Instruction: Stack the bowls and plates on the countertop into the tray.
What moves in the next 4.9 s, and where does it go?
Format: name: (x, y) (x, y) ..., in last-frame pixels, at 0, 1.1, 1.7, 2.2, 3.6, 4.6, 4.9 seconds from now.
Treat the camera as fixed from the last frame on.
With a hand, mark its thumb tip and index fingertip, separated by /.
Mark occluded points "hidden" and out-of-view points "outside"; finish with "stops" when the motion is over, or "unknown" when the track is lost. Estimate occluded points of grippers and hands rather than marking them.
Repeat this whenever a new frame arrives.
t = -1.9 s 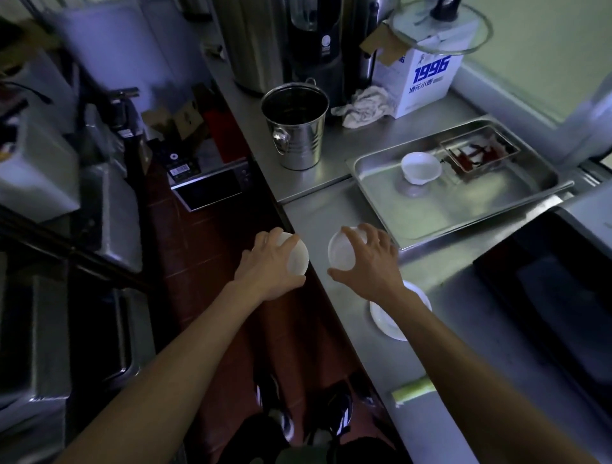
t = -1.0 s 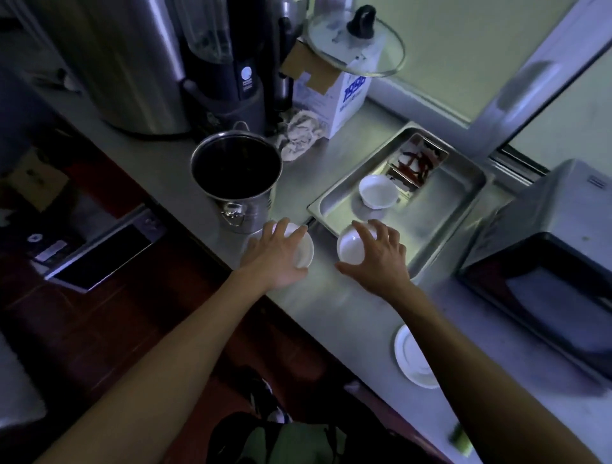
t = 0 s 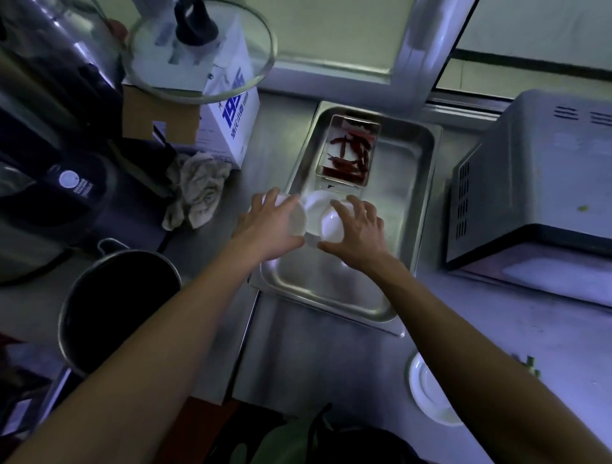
small white bowl: (285, 217) (283, 181) (313, 200) (328, 213) (321, 207) stops
small white bowl: (340, 224) (316, 210) (326, 212) hidden hidden hidden hidden
left hand: (303, 241)/(296, 195) (295, 198)/(293, 162) (324, 223)/(327, 181) (333, 235)/(344, 194) (355, 292)/(357, 260) (440, 441)/(463, 400) (448, 435)/(469, 392)
right hand: (319, 244)/(335, 201) (298, 231)/(312, 193) (352, 223)/(364, 198) (365, 236)/(376, 213) (386, 309)/(401, 279) outside/(489, 450) outside/(494, 440)

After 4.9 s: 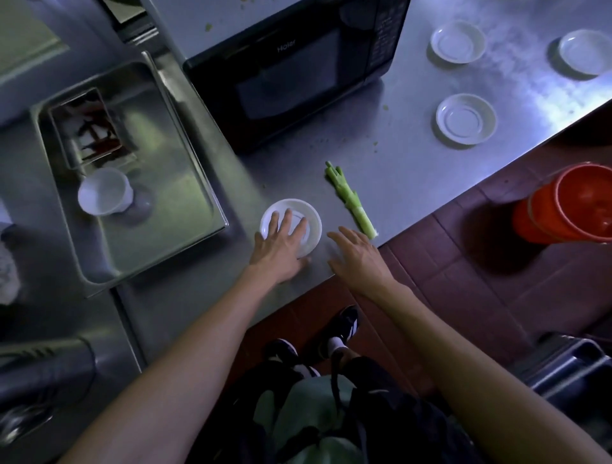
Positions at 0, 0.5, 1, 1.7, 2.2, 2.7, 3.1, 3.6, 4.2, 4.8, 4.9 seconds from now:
small white plate: (291, 228) (291, 227) (286, 199) (339, 141) (417, 124) (418, 123) (403, 130) (340, 140) (214, 185) (159, 216) (162, 214)
small white plate: (466, 119) (466, 119) (466, 119) (466, 119) (466, 119) (464, 118) (454, 120) (401, 119) (284, 159) (210, 172) (209, 170)
left hand: (310, 257)/(302, 218) (313, 252)/(303, 202) (310, 222)/(300, 170) (363, 162)/(353, 112) (442, 144)/(434, 99) (444, 140)/(434, 98) (433, 148)/(418, 104) (374, 155)/(347, 105) (246, 200)/(214, 149) (190, 222)/(153, 182) (192, 219)/(158, 180)
right hand: (332, 260)/(330, 232) (331, 249)/(324, 223) (333, 195)/(329, 178) (388, 149)/(389, 126) (452, 135)/(459, 106) (447, 138)/(455, 96) (442, 144)/(445, 99) (391, 148)/(389, 96) (272, 196)/(266, 138) (201, 209)/(188, 153) (199, 206)/(187, 151)

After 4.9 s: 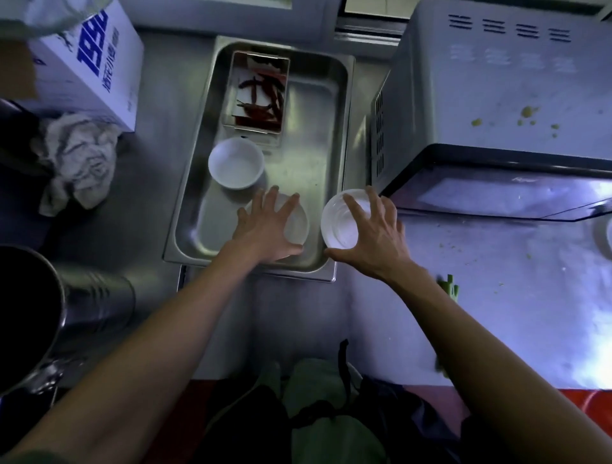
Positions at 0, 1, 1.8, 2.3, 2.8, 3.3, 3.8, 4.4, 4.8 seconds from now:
small white plate: (353, 221) (306, 198) (281, 219) (282, 219) (282, 219) (282, 219) (282, 219) hidden hidden
left hand: (302, 249)/(295, 192) (265, 234)/(254, 197) (222, 239)/(224, 217) (235, 244)/(235, 219) (342, 267)/(346, 239) (535, 383)/(546, 347) outside outside outside
right hand: (327, 253)/(348, 194) (282, 230)/(299, 170) (257, 248)/(269, 197) (264, 236)/(275, 200) (385, 281)/(393, 251) (583, 417)/(602, 384) outside outside outside

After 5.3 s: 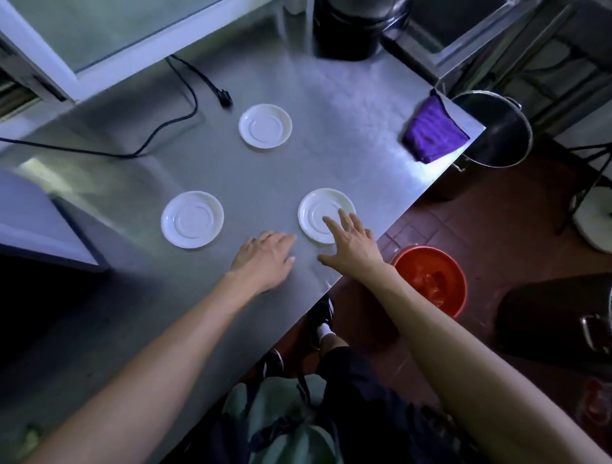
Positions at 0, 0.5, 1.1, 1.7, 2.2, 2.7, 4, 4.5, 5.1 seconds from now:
small white plate: (192, 219) (192, 219) (192, 219) (193, 216) (200, 220) (197, 239) outside outside outside
small white plate: (326, 215) (325, 214) (302, 206) (252, 192) (251, 190) (256, 192) outside outside outside
left hand: (292, 253)/(291, 231) (293, 231)/(287, 216) (268, 229)/(260, 214) (220, 223)/(191, 193) (231, 235)/(199, 192) (234, 249)/(195, 210) outside outside outside
right hand: (319, 257)/(327, 217) (313, 245)/(308, 196) (293, 234)/(281, 191) (243, 222)/(233, 176) (238, 220)/(234, 173) (251, 226)/(232, 176) outside outside outside

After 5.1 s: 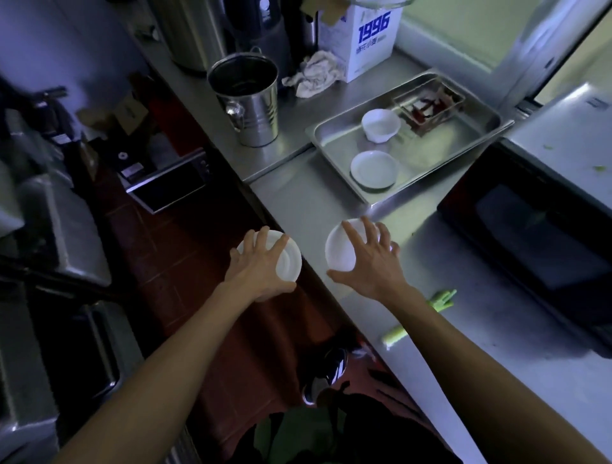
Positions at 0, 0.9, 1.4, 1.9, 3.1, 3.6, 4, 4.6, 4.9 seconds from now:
small white plate: (271, 259) (330, 145) (334, 121) (341, 121) (377, 164) (375, 169) stops
small white plate: (356, 248) (389, 158) (375, 156) (374, 167) hidden hidden hidden hidden hidden
left hand: (296, 287)/(285, 233) (342, 172)/(346, 134) (338, 146)/(351, 114) (341, 145)/(359, 116) (375, 187)/(401, 163) (373, 193)/(399, 167) (388, 174)/(403, 154) (449, 263)/(469, 246) (512, 398)/(545, 386)
right hand: (329, 276)/(348, 223) (361, 173)/(390, 138) (350, 163)/(380, 140) (349, 171)/(377, 152) (403, 188)/(421, 175) (400, 194)/(420, 183) (402, 205)/(427, 194) (457, 317)/(500, 316) outside

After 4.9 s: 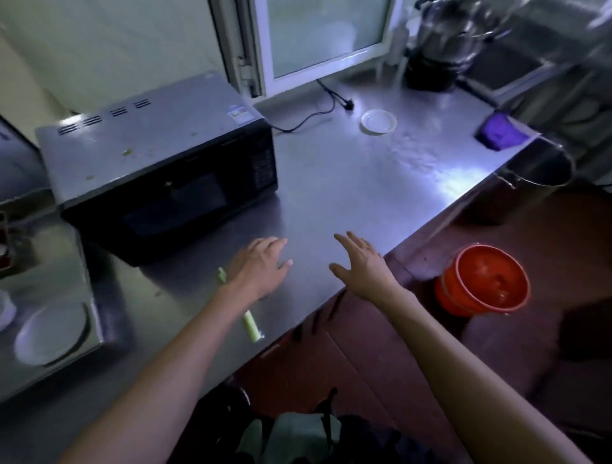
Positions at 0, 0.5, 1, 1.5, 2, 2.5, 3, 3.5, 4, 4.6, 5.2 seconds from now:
small white plate: (379, 121) (379, 121) (379, 121) (379, 121) (379, 121) (379, 121) (374, 125) (358, 146) (347, 207) (314, 279) (286, 269)
left hand: (290, 258)/(283, 235) (382, 244)/(379, 226) (383, 192)/(378, 180) (367, 166)/(359, 159) (373, 141)/(362, 134) (371, 133)/(360, 129) (364, 135)/(353, 133) (351, 161)/(336, 160) (339, 241)/(317, 239) (311, 338)/(290, 340) (254, 311)/(239, 309)
right hand: (331, 263)/(338, 232) (415, 266)/(424, 239) (408, 204)/(413, 183) (392, 168)/(390, 152) (388, 141)/(384, 124) (375, 136)/(368, 114) (370, 138)/(359, 117) (359, 163)/(340, 139) (356, 233)/(321, 204) (331, 312)/(285, 282) (297, 300)/(260, 267)

